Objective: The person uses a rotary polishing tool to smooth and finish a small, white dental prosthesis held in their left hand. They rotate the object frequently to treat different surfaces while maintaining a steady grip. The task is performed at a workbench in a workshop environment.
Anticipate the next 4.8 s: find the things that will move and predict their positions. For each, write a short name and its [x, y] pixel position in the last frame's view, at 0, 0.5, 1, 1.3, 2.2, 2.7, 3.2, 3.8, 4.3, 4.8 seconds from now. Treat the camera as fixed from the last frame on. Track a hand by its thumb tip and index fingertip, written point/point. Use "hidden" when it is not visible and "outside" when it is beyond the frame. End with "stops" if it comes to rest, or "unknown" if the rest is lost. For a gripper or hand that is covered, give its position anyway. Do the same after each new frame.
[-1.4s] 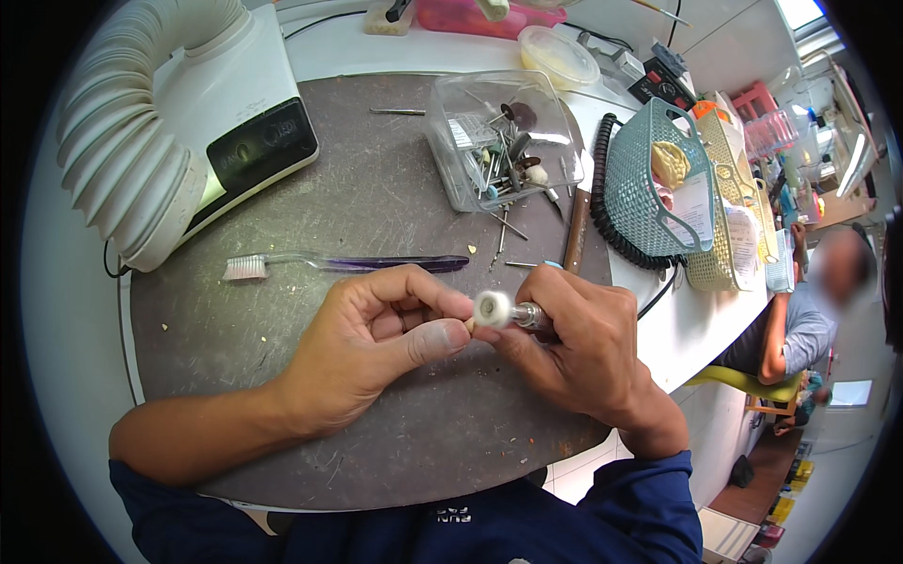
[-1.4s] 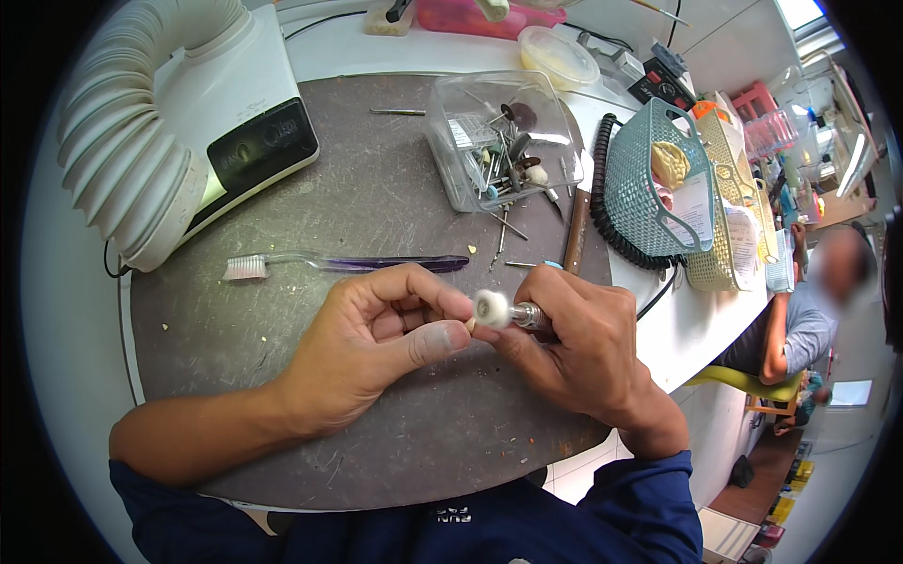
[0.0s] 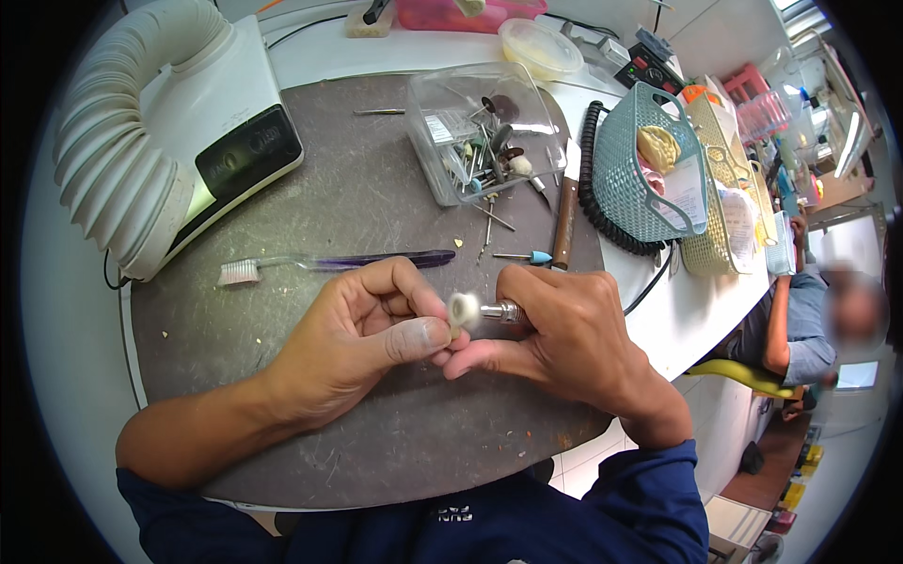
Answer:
small white dental prosthesis: [454, 331] [454, 328] [452, 316] [458, 322] [452, 318] [454, 319] [454, 311] [453, 314] [454, 323] [455, 322]
rotary polishing handpiece: [505, 313] [507, 312] [509, 304] [528, 295] [509, 307] [509, 306] [508, 322] [507, 323] [505, 307] [506, 305]
left hand: [438, 333]/[431, 308] [441, 327]/[433, 305] [438, 321]/[442, 304] [444, 336]/[451, 311] [440, 330]/[442, 303] [443, 336]/[432, 309] [446, 334]/[433, 308] [445, 335]/[430, 313] stops
right hand: [454, 367]/[530, 318] [454, 365]/[531, 318] [456, 351]/[531, 311] [469, 338]/[543, 306] [459, 353]/[532, 313] stops

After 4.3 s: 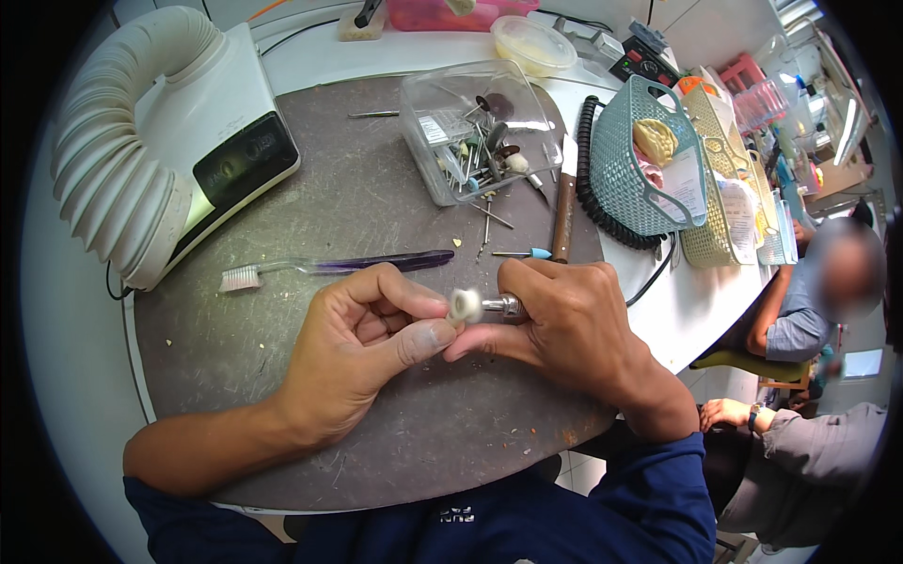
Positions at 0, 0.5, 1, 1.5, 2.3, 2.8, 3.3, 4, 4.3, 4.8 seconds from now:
rotary polishing handpiece: [506, 306] [507, 304] [508, 305] [499, 317] [499, 319] [505, 318] [509, 292] [503, 318] [500, 325] [493, 306]

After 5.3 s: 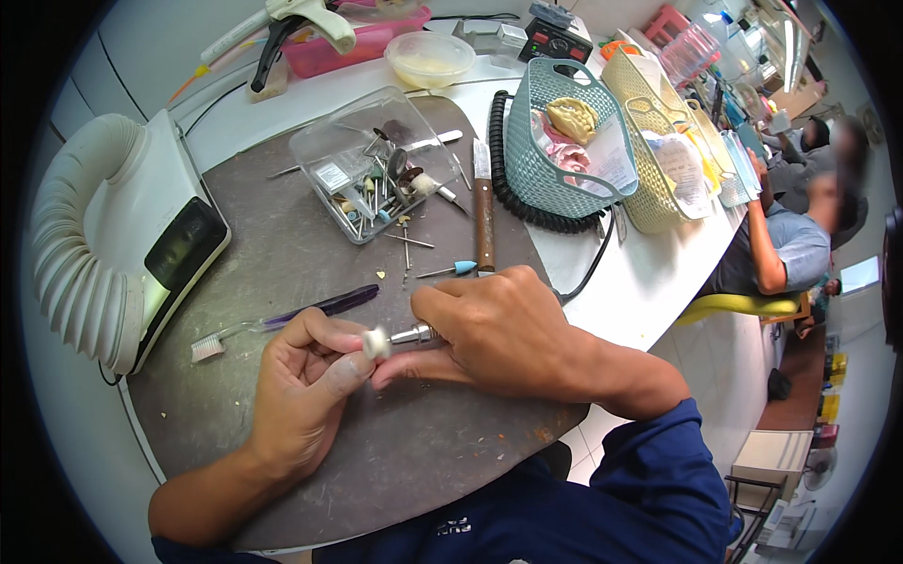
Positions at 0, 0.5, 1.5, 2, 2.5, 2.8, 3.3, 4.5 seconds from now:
rotary polishing handpiece: [420, 334] [432, 339] [434, 333] [455, 298] [455, 312] [451, 319] [453, 318] [438, 337]
left hand: [368, 363]/[349, 344] [371, 365]/[356, 347] [378, 362]/[357, 347] [374, 358]/[365, 335] [369, 352]/[369, 334] [370, 354]/[382, 338] [379, 363]/[373, 339] [370, 363]/[370, 346]
right hand: [391, 385]/[454, 325] [399, 379]/[461, 329] [403, 380]/[462, 328] [409, 347]/[476, 304] [421, 335]/[471, 311] [419, 345]/[469, 314] [416, 353]/[467, 316] [405, 392]/[471, 330]

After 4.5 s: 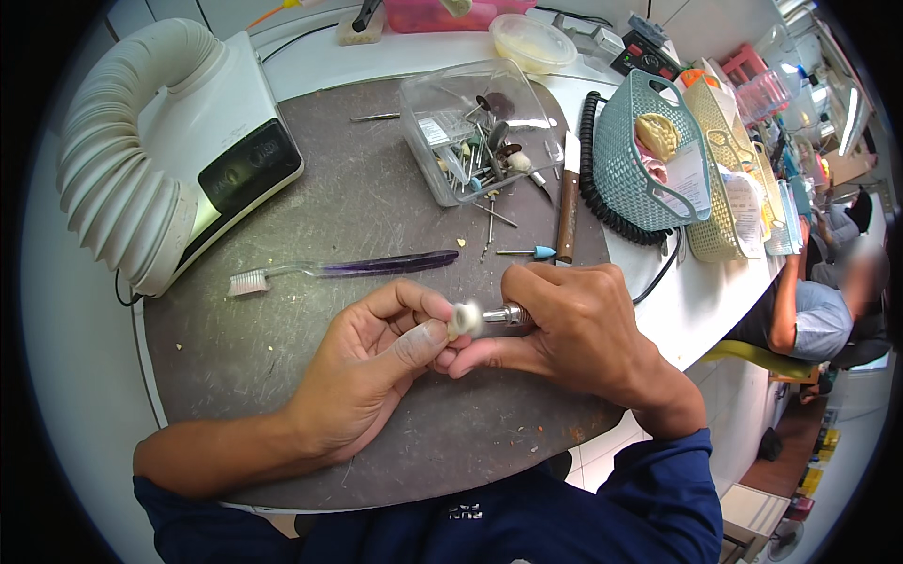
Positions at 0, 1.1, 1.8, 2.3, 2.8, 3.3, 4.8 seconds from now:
rotary polishing handpiece: [509, 316] [509, 308] [507, 323] [505, 307] [501, 305] [501, 323] [460, 306]
left hand: [445, 330]/[443, 311] [441, 322]/[441, 311] [443, 322]/[441, 309] [445, 319]/[440, 307] [440, 324]/[438, 311] [449, 325]/[436, 313] [418, 317]/[406, 304]
right hand: [465, 367]/[541, 316] [461, 361]/[537, 313] [461, 360]/[532, 316] [459, 355]/[530, 310] [459, 351]/[530, 310] [459, 359]/[529, 314] [442, 350]/[505, 301]

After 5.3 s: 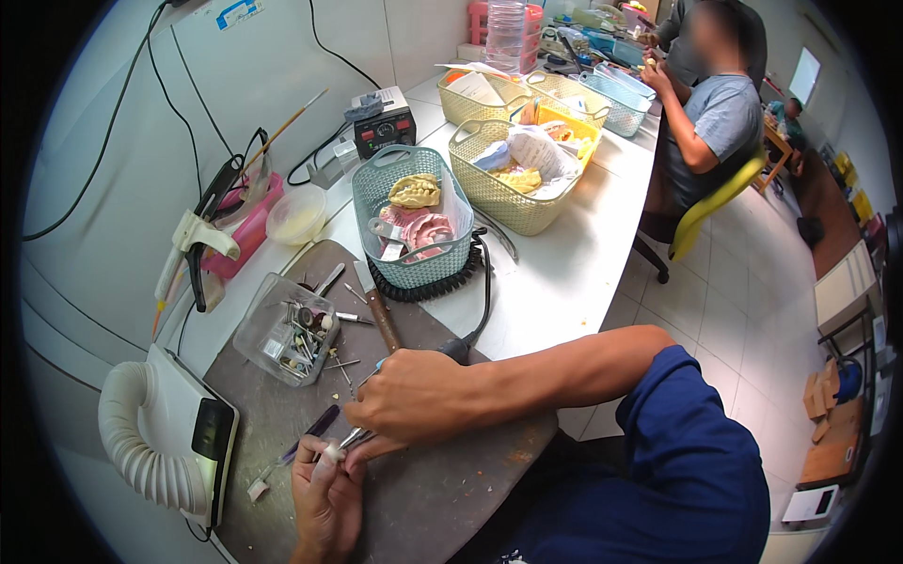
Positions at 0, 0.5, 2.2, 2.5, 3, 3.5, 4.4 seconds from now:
small white dental prosthesis: hidden hidden [331, 442] [338, 448] [347, 454] [355, 459] hidden
rotary polishing handpiece: [357, 437] [360, 419] [385, 410] [381, 413] [371, 422] [366, 400] [367, 407]
left hand: [329, 455]/[326, 449] [323, 446]/[337, 444] [328, 448]/[331, 437] [333, 453]/[333, 442] [335, 452]/[332, 443] [356, 466]/[346, 452] [444, 514]/[438, 511]
right hand: [363, 462]/[384, 406] [365, 451]/[384, 400] [374, 461]/[400, 409] [374, 458]/[396, 411] [366, 461]/[394, 411] [369, 456]/[360, 386] [378, 336]/[370, 288]

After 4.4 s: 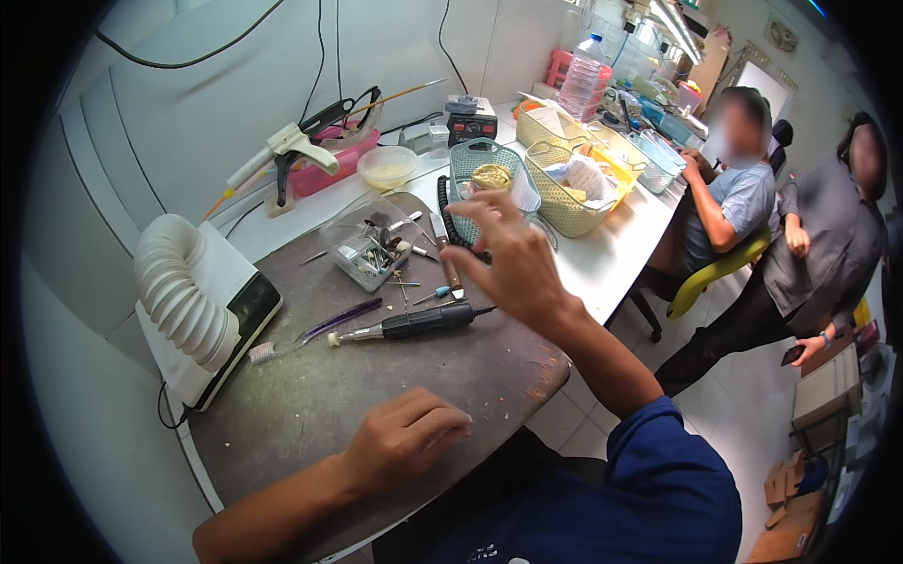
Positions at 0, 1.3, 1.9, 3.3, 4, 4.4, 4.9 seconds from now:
rotary polishing handpiece: [412, 324] [412, 324] [412, 324] [427, 314] [426, 330] [428, 316] [437, 317]
teal plastic basket with dental models: [492, 179] [643, 232] [638, 226] [638, 226] hidden hidden hidden
left hand: [461, 434]/[462, 423] [459, 437]/[472, 432] [432, 392]/[443, 386] [380, 339]/[375, 332] [385, 343]/[379, 338] [390, 341]/[386, 338] [397, 340]/[395, 338]
right hand: [454, 260]/[462, 221] [648, 243]/[656, 221] [503, 287]/[499, 279] [410, 355]/[435, 310] [405, 367]/[440, 321] [408, 366]/[444, 319] [413, 366]/[449, 316]

